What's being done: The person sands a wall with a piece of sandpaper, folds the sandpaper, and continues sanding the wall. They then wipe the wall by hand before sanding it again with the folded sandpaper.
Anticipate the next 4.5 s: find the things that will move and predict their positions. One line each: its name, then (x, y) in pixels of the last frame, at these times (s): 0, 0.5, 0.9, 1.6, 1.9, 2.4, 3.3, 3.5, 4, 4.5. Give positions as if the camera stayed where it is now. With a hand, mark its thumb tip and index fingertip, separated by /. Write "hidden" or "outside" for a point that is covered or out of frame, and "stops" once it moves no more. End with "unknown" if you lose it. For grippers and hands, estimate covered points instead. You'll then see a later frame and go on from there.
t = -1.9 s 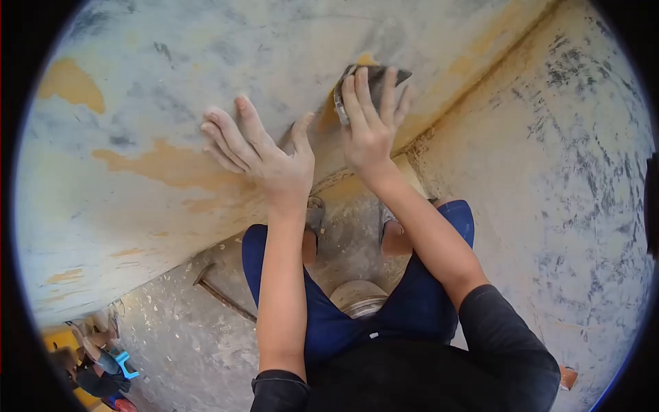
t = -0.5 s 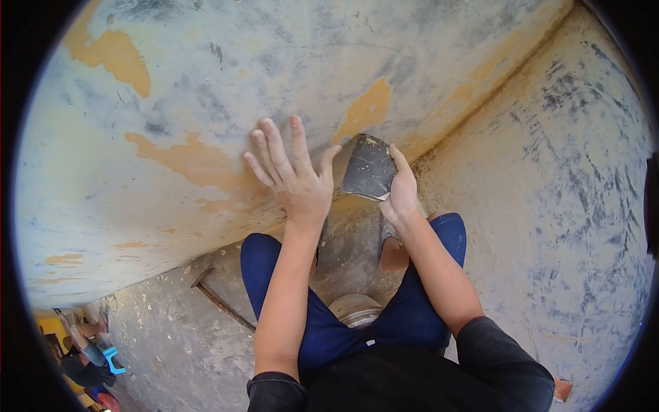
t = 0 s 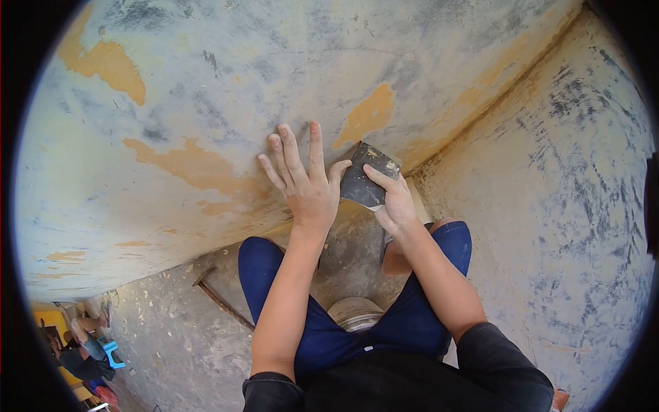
dark folded sandpaper: (367, 176) (391, 138) (363, 140) (359, 149) (363, 151) (368, 141) (368, 138) (365, 146) (367, 147) (370, 138)
left hand: (350, 160)/(313, 124) (326, 148)/(275, 122) (324, 148)/(278, 123) unknown
right hand: (370, 166)/(366, 156) (385, 151)/(394, 119) (350, 148)/(361, 119) (353, 158)/(351, 129) (359, 161)/(354, 132) (364, 153)/(359, 121) (358, 145)/(351, 118) (362, 155)/(351, 128) (363, 158)/(351, 130) (365, 149)/(351, 124)

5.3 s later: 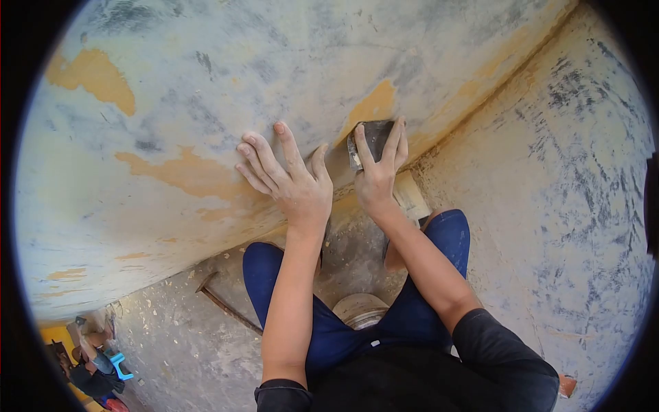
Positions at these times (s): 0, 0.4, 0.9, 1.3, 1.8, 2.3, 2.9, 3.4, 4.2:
dark folded sandpaper: (370, 143) (363, 139) (371, 145) (370, 141) (370, 144) (373, 136) (370, 143) (407, 111) (374, 166)
right hand: (367, 153)/(353, 128) (358, 146)/(346, 119) (369, 152)/(355, 127) (365, 152)/(351, 125) (364, 155)/(350, 129) (366, 150)/(354, 122) (370, 154)/(353, 126) (396, 127)/(397, 94) (378, 157)/(376, 142)

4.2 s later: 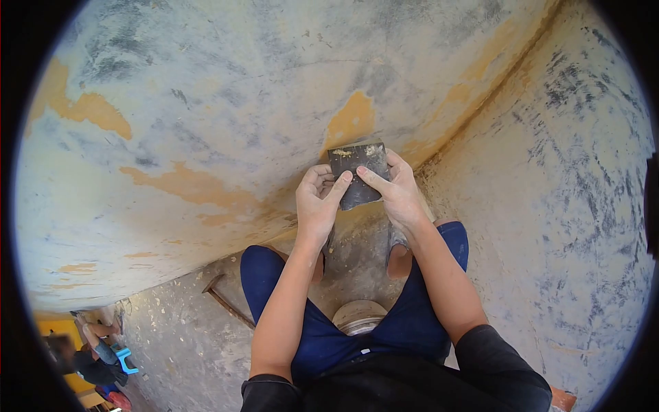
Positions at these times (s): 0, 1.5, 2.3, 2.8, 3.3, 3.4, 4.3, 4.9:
dark folded sandpaper: (359, 175) (338, 207) (333, 202) (332, 221) (331, 203) (330, 198) (346, 156) (342, 153)
left hand: (349, 173)/(341, 168) (324, 179)/(328, 178) (310, 174)/(323, 182) (337, 191)/(349, 198) (336, 193)/(326, 181) (332, 187)/(322, 182) (338, 139)/(334, 139) (328, 135)/(330, 138)
right hand: (361, 166)/(361, 152) (346, 186)/(344, 176) (343, 182)/(340, 169) (344, 198)/(337, 192) (335, 186)/(335, 184) (334, 184)/(332, 181) (344, 150)/(339, 160) (340, 149)/(338, 157)

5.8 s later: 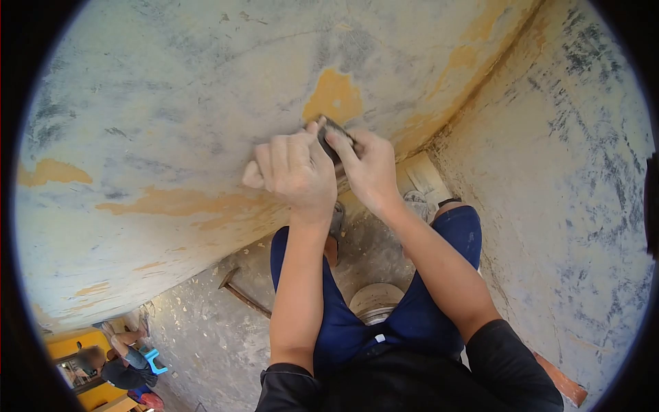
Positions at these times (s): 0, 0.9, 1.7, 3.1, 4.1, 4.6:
dark folded sandpaper: (333, 140) (334, 156) (335, 147) (333, 137) (332, 121) (328, 133)
left hand: (312, 124)/(317, 136) (317, 133)/(310, 143) (315, 137)/(304, 143) (315, 132)/(310, 150) (308, 115)/(303, 139) (310, 130)/(305, 151)
right hand: (331, 137)/(334, 146) (341, 135)/(340, 142) (333, 127)/(341, 127) (329, 122)/(343, 127) (327, 103)/(340, 109) (326, 121)/(336, 125)

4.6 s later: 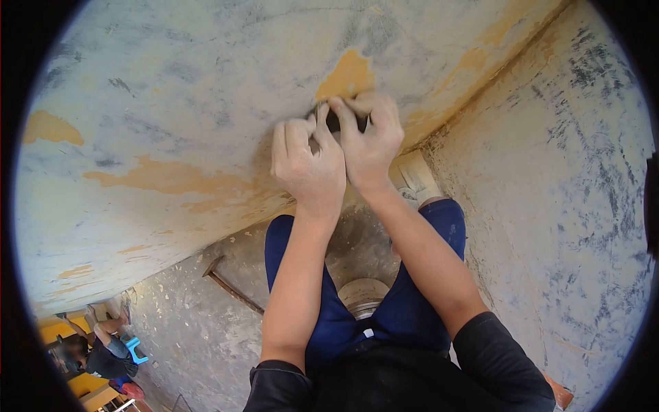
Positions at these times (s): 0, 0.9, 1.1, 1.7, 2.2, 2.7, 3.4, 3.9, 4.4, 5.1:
dark folded sandpaper: (338, 116) (333, 125) (329, 121) (328, 118) (326, 120) (327, 132) (327, 131) (327, 129) (331, 120) (334, 118)
left hand: (320, 112)/(313, 133) (315, 121)/(311, 140) (311, 115)/(305, 137) (311, 113)/(304, 135) (306, 117)/(302, 139) (309, 125)/(306, 145) (310, 127)/(308, 144) (306, 123)/(305, 139) (307, 122)/(305, 138) (316, 112)/(308, 134)
right hand: (336, 105)/(347, 109) (331, 108)/(341, 112) (327, 105)/(341, 110) (328, 103)/(340, 109) (323, 108)/(334, 112) (326, 116)/(337, 123) (324, 118)/(335, 121) (326, 114)/(336, 118) (328, 104)/(340, 110) (339, 102)/(353, 114)

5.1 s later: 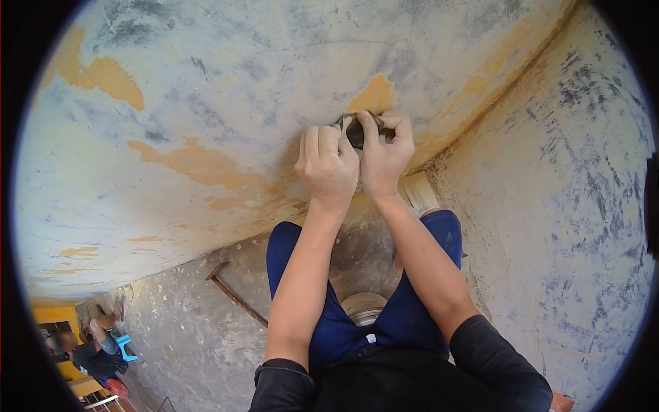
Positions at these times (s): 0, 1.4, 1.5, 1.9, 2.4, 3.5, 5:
dark folded sandpaper: (358, 131) (342, 134) (344, 134) (351, 132) (348, 133) (339, 120) (351, 118)
left hand: (343, 124)/(336, 142) (327, 135)/(317, 155) (330, 137)/(321, 155) (340, 136)/(331, 143) (339, 136)/(331, 147) (332, 124)/(321, 138) (341, 121)/(331, 134)
right hand: (362, 118)/(374, 129) (356, 119)/(421, 90) (356, 120)/(424, 93) (358, 122)/(423, 101) (355, 119)/(426, 96) (347, 103)/(424, 78) (358, 105)/(432, 92)

